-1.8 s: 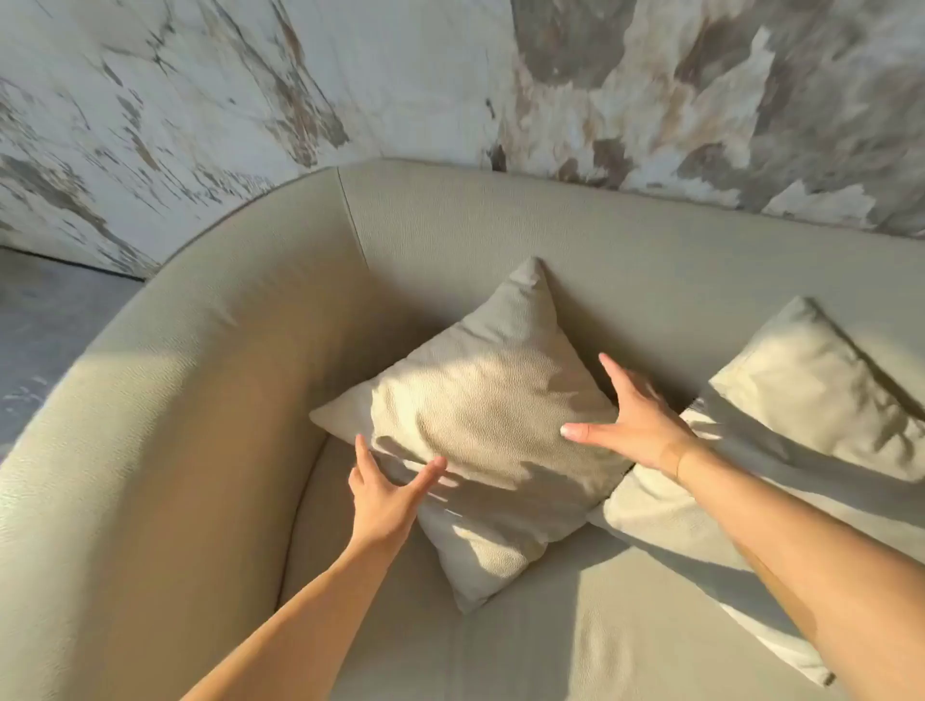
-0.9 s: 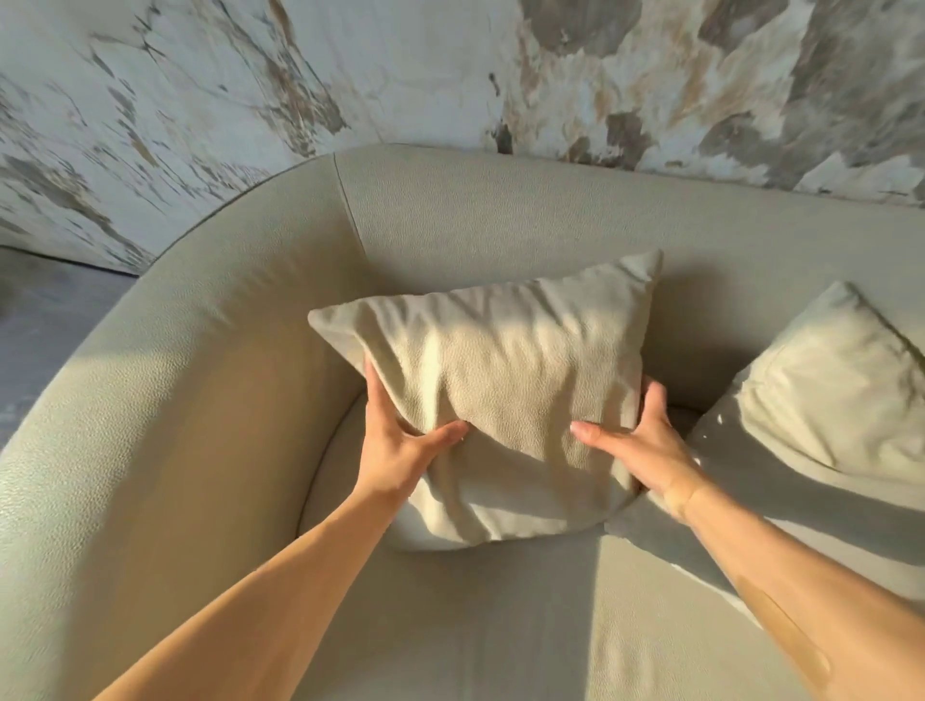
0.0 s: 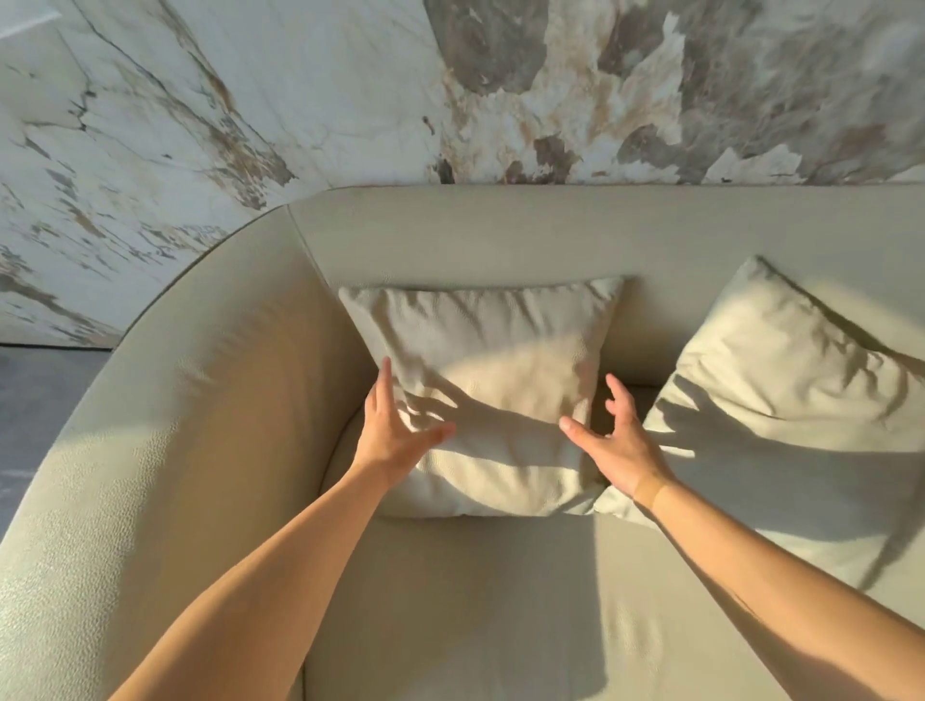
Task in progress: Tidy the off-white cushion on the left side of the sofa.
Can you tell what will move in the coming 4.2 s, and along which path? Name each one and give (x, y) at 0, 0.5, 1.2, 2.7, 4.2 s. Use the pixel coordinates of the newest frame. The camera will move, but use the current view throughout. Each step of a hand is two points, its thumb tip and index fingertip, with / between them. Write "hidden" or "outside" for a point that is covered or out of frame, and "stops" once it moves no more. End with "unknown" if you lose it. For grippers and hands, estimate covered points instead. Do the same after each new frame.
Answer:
off-white cushion: (781, 426) (781, 426) (781, 426) (801, 393) (756, 401)
left hand: (453, 427)/(386, 358) (662, 432)/(579, 335) (877, 459)/(745, 371) (809, 455)/(706, 368) outside
right hand: (560, 419)/(609, 374) (799, 457)/(853, 408) outside outside unknown

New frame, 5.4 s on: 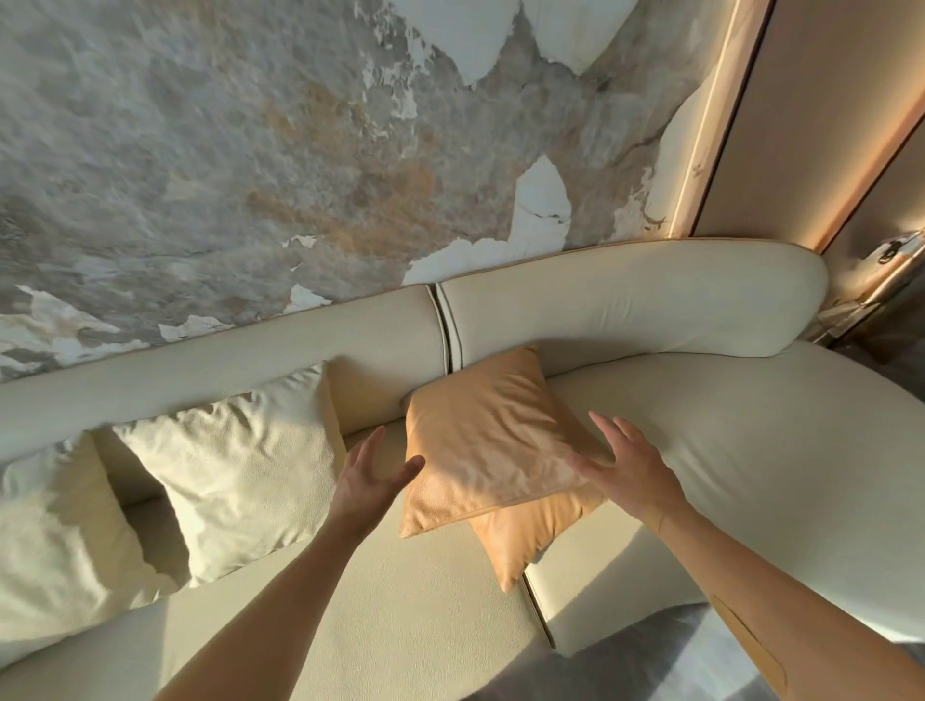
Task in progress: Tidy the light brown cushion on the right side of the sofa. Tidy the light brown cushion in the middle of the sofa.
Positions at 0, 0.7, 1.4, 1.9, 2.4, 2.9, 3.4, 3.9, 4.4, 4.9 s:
light brown leather cushion: (488, 438) (488, 438) (493, 449) (555, 410) (653, 361) (690, 343) (659, 344) (676, 340) (688, 356) (689, 363)
left hand: (422, 457)/(384, 427) (440, 427)/(403, 429) (457, 434)/(423, 429) (547, 397)/(495, 383) (660, 349)/(601, 323) (732, 339)/(671, 316) (701, 354)/(656, 332) (711, 356)/(675, 336) (720, 367)/(681, 344) (696, 369)/(654, 350)
right hand: (564, 453)/(591, 411) (527, 412)/(548, 387) (534, 425)/(548, 390) (630, 376)/(644, 347) (755, 334)/(787, 308) (810, 322)/(820, 293) (762, 338)/(772, 312) (768, 341)/(784, 319) (767, 355)/(784, 332) (743, 373)/(758, 345)

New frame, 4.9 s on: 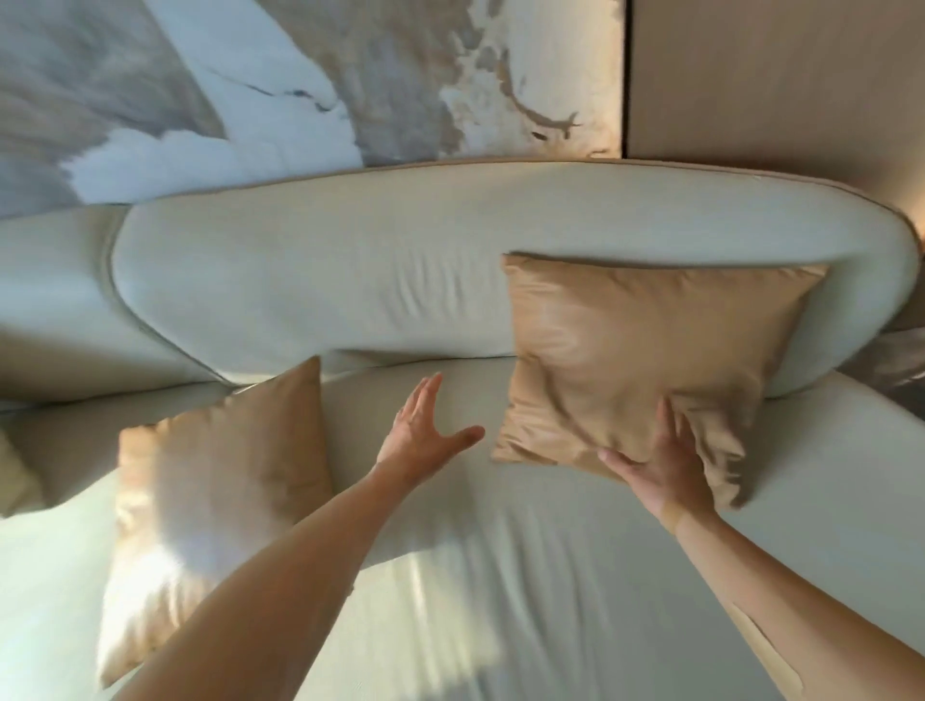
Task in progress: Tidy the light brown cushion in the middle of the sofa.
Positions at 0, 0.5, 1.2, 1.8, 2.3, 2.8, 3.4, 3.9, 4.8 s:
light brown leather cushion: (217, 506) (217, 506) (217, 506) (232, 501) (250, 344) (261, 386) stops
left hand: (472, 428)/(427, 372) (169, 515)/(146, 460) (130, 507)/(93, 494) (133, 517)/(113, 484) (128, 404)/(50, 350) (150, 438)/(90, 389) (104, 447)/(47, 403) outside unknown
right hand: (591, 449)/(656, 397) (290, 483)/(335, 416) (233, 465)/(294, 411) (226, 472)/(298, 411) (242, 378)/(309, 316) (243, 405)/(309, 345) (208, 415)/(268, 341) (11, 441)/(107, 307) unknown

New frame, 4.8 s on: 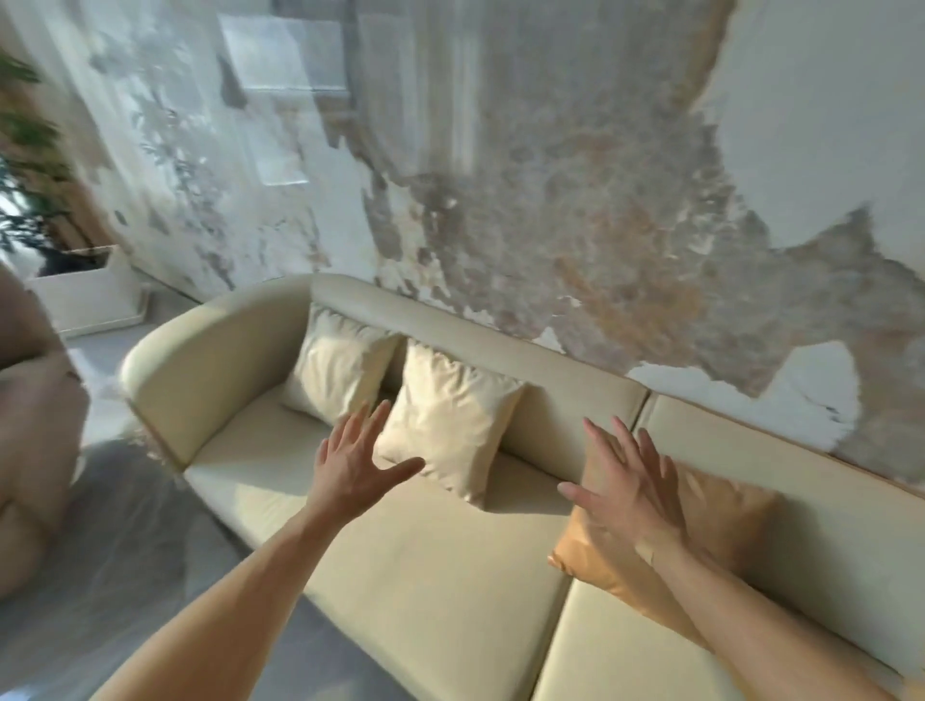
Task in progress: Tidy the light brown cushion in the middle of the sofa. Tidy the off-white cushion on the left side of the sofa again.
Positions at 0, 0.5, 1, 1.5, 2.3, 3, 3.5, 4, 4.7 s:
left hand: (409, 460)/(372, 398) (163, 454)/(135, 415) (145, 383)/(123, 352) (209, 319)/(201, 293) (238, 298)/(254, 288) (303, 376)/(303, 345) (300, 370)/(304, 339) (293, 372)/(297, 335) (311, 353)/(315, 322)
right hand: (548, 477)/(576, 414) (334, 434)/(354, 374) (265, 368)/(289, 324) (307, 331)/(337, 303) (298, 323)/(330, 300) (332, 388)/(374, 369) (323, 384)/(363, 365) (321, 380)/(358, 360) (341, 371)/(367, 349)

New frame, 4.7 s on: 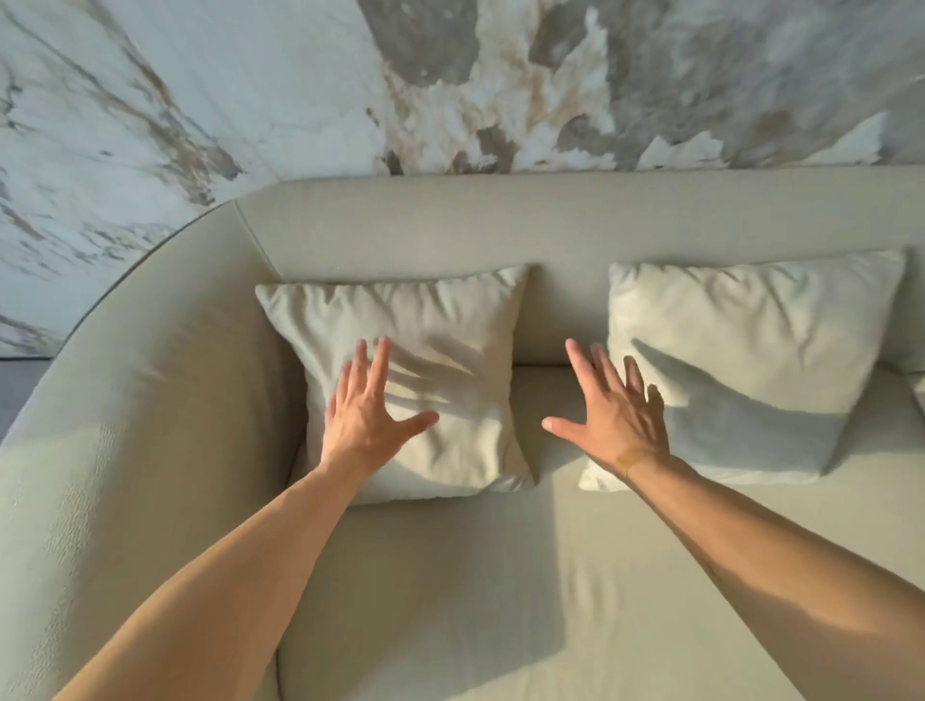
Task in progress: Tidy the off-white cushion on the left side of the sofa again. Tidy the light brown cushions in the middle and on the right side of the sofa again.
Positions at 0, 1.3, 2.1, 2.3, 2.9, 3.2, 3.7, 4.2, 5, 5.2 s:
off-white cushion: (744, 369) (706, 365) (754, 364) (752, 367) (755, 369) (735, 371) stops
left hand: (437, 412)/(381, 333) (699, 429)/(629, 346) (756, 421)/(679, 345) (749, 419)/(678, 345) (734, 420)/(674, 346) (790, 422)/(718, 331) outside outside outside outside
right hand: (545, 417)/(575, 339) (820, 421)/(887, 348) (864, 408)/(916, 352) (859, 408)/(909, 354) (856, 408)/(924, 349) (920, 429)/outside outside outside unknown

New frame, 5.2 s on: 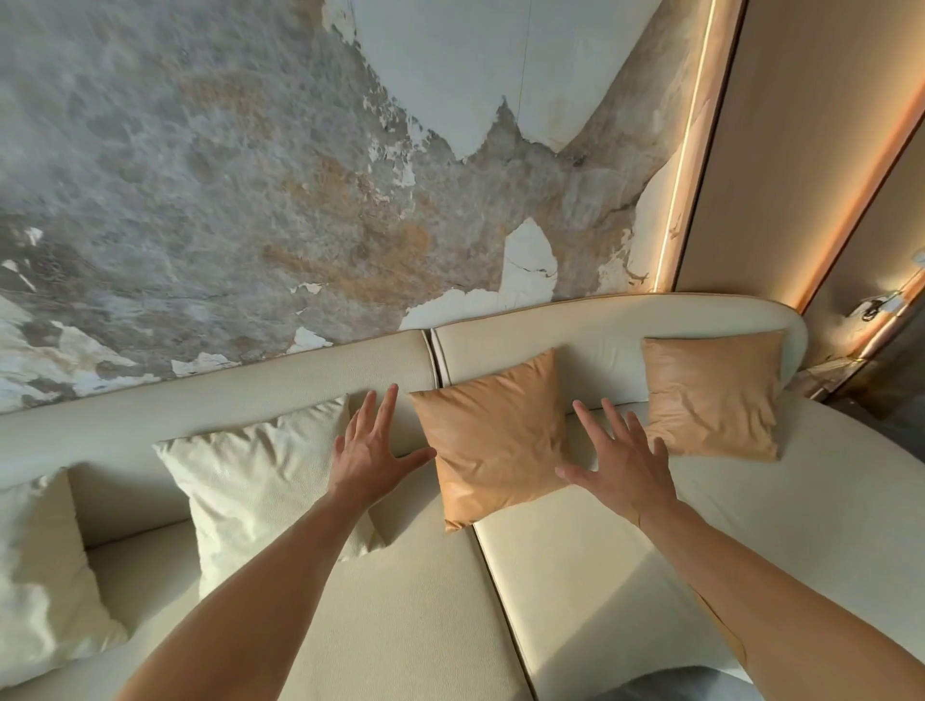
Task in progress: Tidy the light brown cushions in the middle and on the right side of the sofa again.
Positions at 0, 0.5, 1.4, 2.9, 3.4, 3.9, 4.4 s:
light brown leather cushion: (494, 438) (494, 438) (500, 432) (528, 421) stops
left hand: (434, 450)/(389, 383) (509, 433)/(456, 383) (476, 468)/(421, 435) (503, 448)/(460, 409) (571, 405)/(541, 351) (732, 380)/(697, 316) (840, 405)/(785, 343)
right hand: (556, 464)/(581, 401) (617, 419)/(622, 368) (540, 443)/(562, 392) (570, 430)/(588, 385) (651, 394)/(663, 350) (838, 380)/(863, 327) outside

